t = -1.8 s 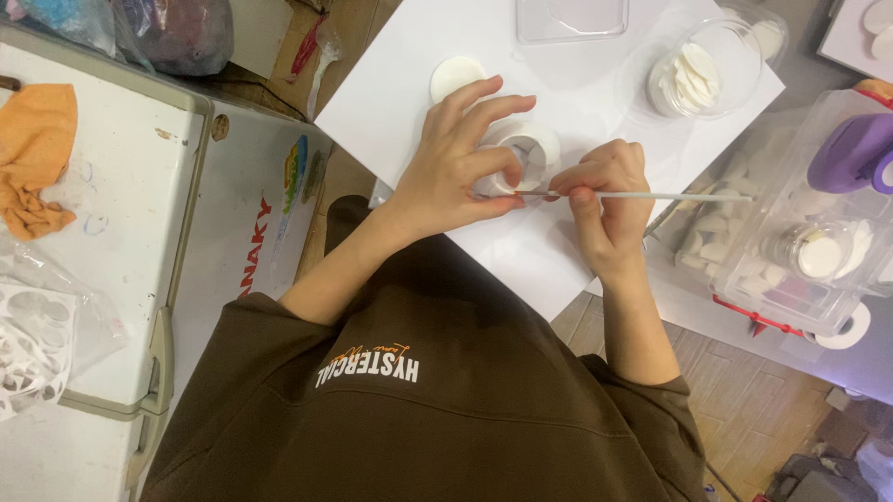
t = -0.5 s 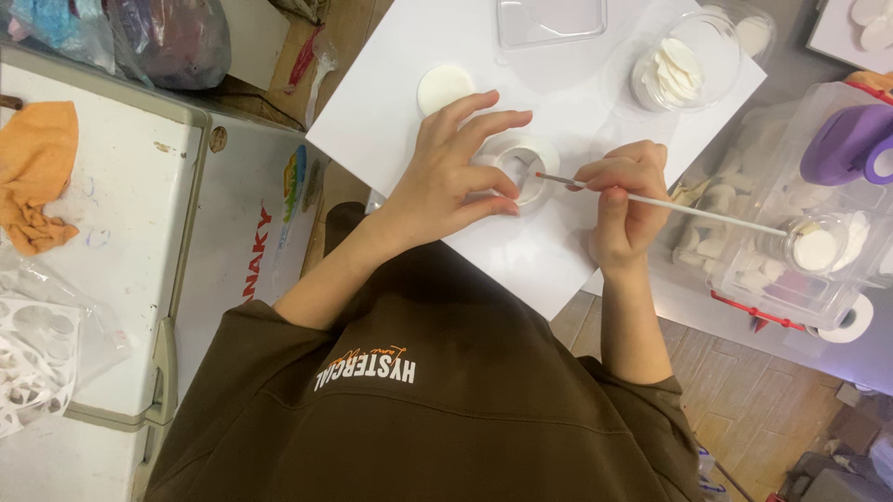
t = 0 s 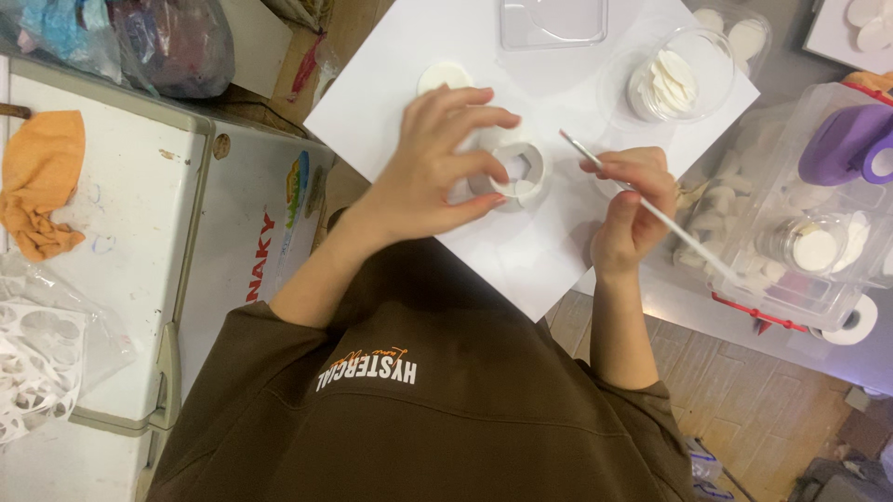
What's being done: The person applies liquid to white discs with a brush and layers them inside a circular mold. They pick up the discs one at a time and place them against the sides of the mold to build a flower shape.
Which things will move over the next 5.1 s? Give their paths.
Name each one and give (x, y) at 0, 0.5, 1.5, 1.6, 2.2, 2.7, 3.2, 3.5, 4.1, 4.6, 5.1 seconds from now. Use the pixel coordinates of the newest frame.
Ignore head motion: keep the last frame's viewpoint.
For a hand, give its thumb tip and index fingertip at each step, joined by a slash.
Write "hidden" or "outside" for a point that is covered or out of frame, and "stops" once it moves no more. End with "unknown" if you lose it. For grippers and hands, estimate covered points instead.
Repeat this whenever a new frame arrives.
thin white paintbrush: (650, 206) (637, 198) (589, 212) (588, 210) (587, 204) (584, 204) (562, 212) (575, 204) (615, 161) (619, 15) (617, 211)
white disc: (445, 82) (445, 92) (513, 207) (511, 206) (509, 198) (508, 196) (509, 191) (517, 187) (532, 188) (501, 198) (508, 198)
left hand: (499, 203)/(489, 189) (460, 128)/(440, 66) (491, 193)/(487, 176) (487, 187)/(481, 175) (484, 183)/(470, 164) (485, 182)/(472, 162) (516, 202)/(498, 186) (516, 199)/(505, 182) (513, 204)/(507, 195) (511, 200)/(496, 200) (506, 209)/(493, 201)
right hand: (627, 192)/(611, 170) (614, 179)/(594, 155) (520, 203)/(575, 200) (517, 201)/(574, 200) (526, 188)/(574, 196) (527, 186)/(572, 195) (523, 195)/(546, 214) (530, 193)/(559, 211) (572, 143)/(565, 116) (557, 16)/(552, 29) (545, 200)/(545, 192)

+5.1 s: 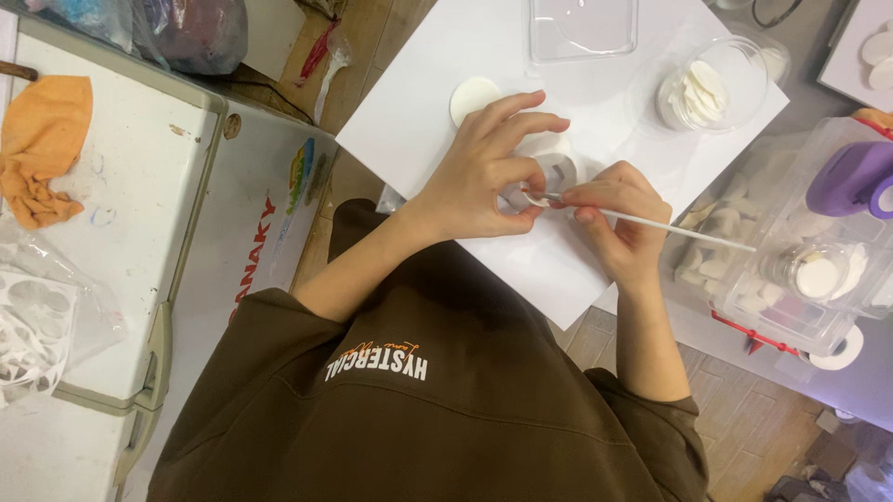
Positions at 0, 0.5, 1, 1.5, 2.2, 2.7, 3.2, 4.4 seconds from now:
thin white paintbrush: (642, 220) (650, 216) (659, 210) (693, 214) (597, 212) (632, 211) (649, 218) (623, 196)
white circular mold: (546, 170) (550, 170) (552, 168) (548, 171) (542, 167) (547, 142) stops
white disc: (474, 102) (474, 102) (474, 102) (474, 102) (479, 104) (559, 181) (578, 202) (540, 185)
left hand: (528, 210)/(517, 201) (529, 206)/(516, 199) (531, 204)/(520, 195) (527, 203)/(520, 197) (483, 140)/(475, 78) (569, 215)/(572, 149) (545, 197)/(559, 156) (524, 174)/(504, 184)
right hand: (571, 204)/(570, 196) (577, 198)/(571, 197) (592, 197)/(584, 204) (643, 188)/(623, 189) (537, 209)/(582, 171) (575, 197)/(596, 174) (599, 190)/(618, 184) (565, 175)/(614, 186)

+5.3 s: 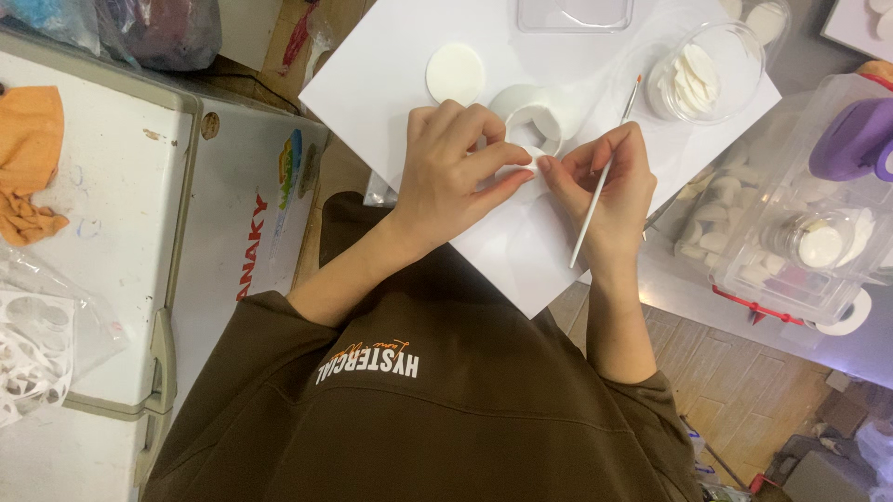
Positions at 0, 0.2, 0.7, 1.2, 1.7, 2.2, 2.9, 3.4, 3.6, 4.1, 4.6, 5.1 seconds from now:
thin white paintbrush: (606, 172) (610, 168) (586, 171) (613, 159) (629, 18) (694, 86) (685, 170) (629, 183) (627, 180) (678, 189) (650, 192) (609, 184)
white circular mold: (529, 124) (529, 124) (529, 124) (533, 138) (533, 136) (533, 134) (533, 131) (531, 130) (530, 129) (531, 137) (531, 133) (535, 153)
left hand: (530, 177)/(518, 163) (529, 172)/(515, 163) (516, 175)/(506, 158) (513, 174)/(505, 164) (527, 177)/(518, 165) (520, 173)/(514, 162) (520, 177)/(514, 166) (520, 177)/(515, 164) (521, 179)/(512, 167) (523, 184)/(509, 168) (534, 171)/(513, 156) (486, 138)/(479, 129)
right hand: (544, 157)/(598, 165) (543, 160)/(593, 165) (553, 180)/(573, 190) (561, 157)/(568, 138) (561, 8)/(588, 12) (613, 64)/(617, 79) (640, 148)/(627, 159) (559, 175)/(562, 164) (558, 170)/(560, 165) (645, 159)/(621, 148) (639, 172)/(617, 134) (556, 183)/(562, 179)

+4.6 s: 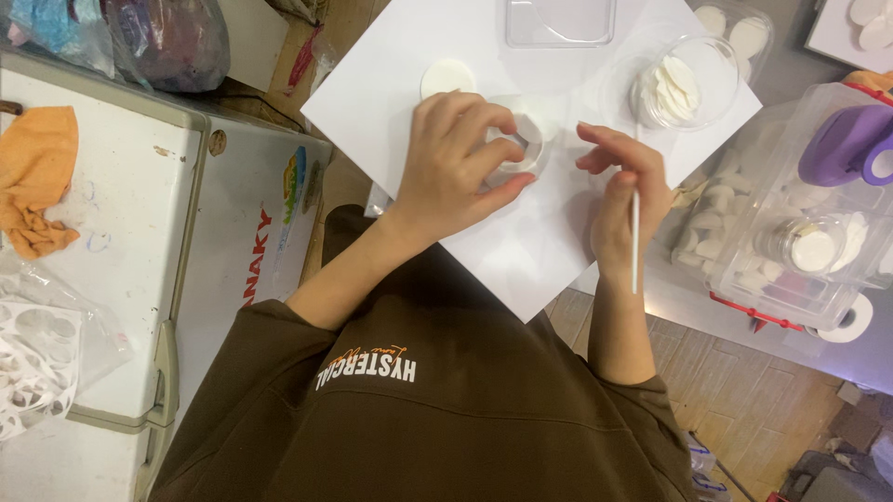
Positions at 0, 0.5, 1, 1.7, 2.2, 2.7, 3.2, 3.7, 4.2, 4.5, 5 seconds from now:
thin white paintbrush: (636, 195) (598, 189) (576, 192) (595, 180) (586, 172) (592, 160) (629, 182) (625, 184) (601, 198) (597, 201) (598, 193)
white circular mold: (520, 142) (525, 161) (526, 158) (530, 154) (533, 157) (532, 158) (534, 142) stops
white disc: (448, 84) (448, 84) (448, 84) (448, 84) (448, 84) (448, 84) (448, 99) (442, 97) (527, 170) (537, 193) (527, 184)
left hand: (525, 178)/(504, 164) (478, 148)/(471, 139) (514, 193)/(502, 183) (452, 128)/(440, 68) (515, 179)/(534, 135) (525, 182)/(532, 136) (456, 142)/(439, 73) (451, 125)/(442, 71) (520, 180)/(500, 155) (526, 185)/(523, 163) (513, 168)/(489, 150)
right hand: (623, 176)/(604, 141) (547, 190)/(552, 186) (548, 194)/(563, 201) (538, 192)/(564, 188) (543, 183)/(556, 168) (543, 186)/(573, 157) (592, 170)/(610, 166) (586, 171)/(604, 167) (554, 196)/(580, 182) (558, 184)/(570, 172) (552, 168)/(590, 186)

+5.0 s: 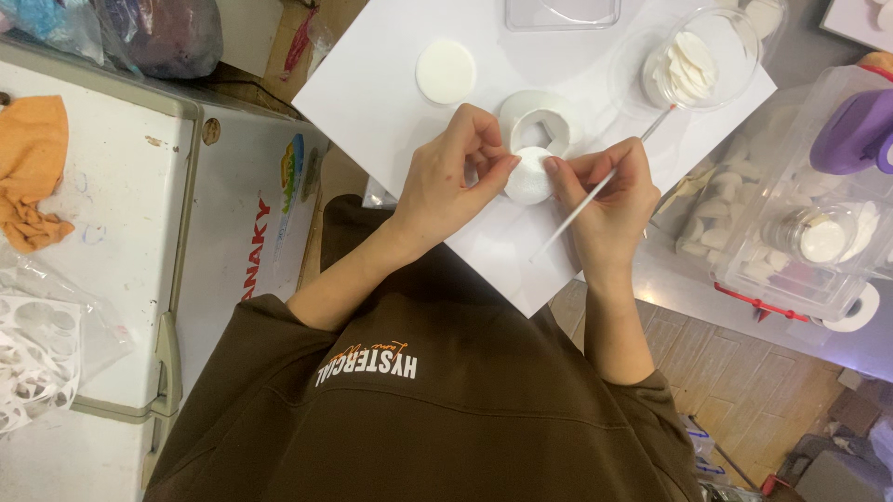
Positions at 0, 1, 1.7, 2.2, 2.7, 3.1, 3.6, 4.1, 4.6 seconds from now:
thin white paintbrush: (603, 184) (601, 186) (598, 184) (602, 172) outside outside (659, 191) (676, 185) (615, 208)
white circular mold: (536, 125) (536, 125) (536, 125) (536, 125) (524, 181) (524, 172) (523, 161) stops
white disc: (529, 176) (533, 178) (541, 169) (543, 168) (516, 207) (521, 194) (517, 188) (519, 189) (512, 188)
left hand: (514, 158)/(489, 140) (511, 163)/(497, 154) (536, 177)/(522, 168) (532, 177)/(519, 168) (507, 205)/(499, 203) (524, 208)/(503, 199) (515, 196)/(499, 191) stops
right hand: (555, 159)/(594, 177) (552, 160)/(594, 180) (549, 176)/(581, 190) (547, 168)/(566, 151) outside outside/(577, 8) (615, 191)/(602, 185) (634, 175)/(617, 172) (549, 203)/(550, 190)

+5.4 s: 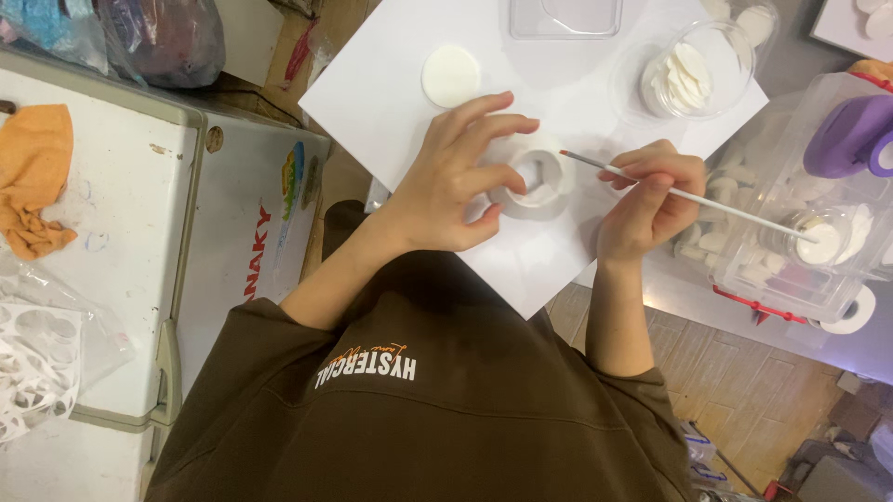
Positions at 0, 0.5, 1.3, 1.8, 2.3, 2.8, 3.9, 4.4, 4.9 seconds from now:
thin white paintbrush: (689, 197) (689, 199) (657, 191) (880, 286) (848, 238) (870, 244) (678, 198) (701, 192) (697, 194)
white circular mold: (534, 179) (532, 176) (525, 152) (525, 152) (525, 152) (525, 152) (525, 152) (525, 152) (515, 151)
small stack of white discs: hidden hidden hidden (877, 216) (877, 216) (879, 216) (630, 155) (634, 157) (627, 161)
left hand: (492, 209)/(499, 197) (523, 209)/(540, 135) (518, 206)/(562, 146) (508, 221)/(528, 82) (492, 197)/(495, 86) (499, 201)/(507, 106) (517, 211)/(512, 130) (503, 195)/(497, 127) (518, 191)/(519, 136)
right hand: (664, 174)/(641, 167) (672, 175)/(651, 167) (649, 182)/(648, 150) (875, 250)/outside (843, 249)/(851, 232) (855, 237)/(869, 231) (629, 171)/(651, 156) (646, 164)/(688, 134) (655, 162)/(687, 135)

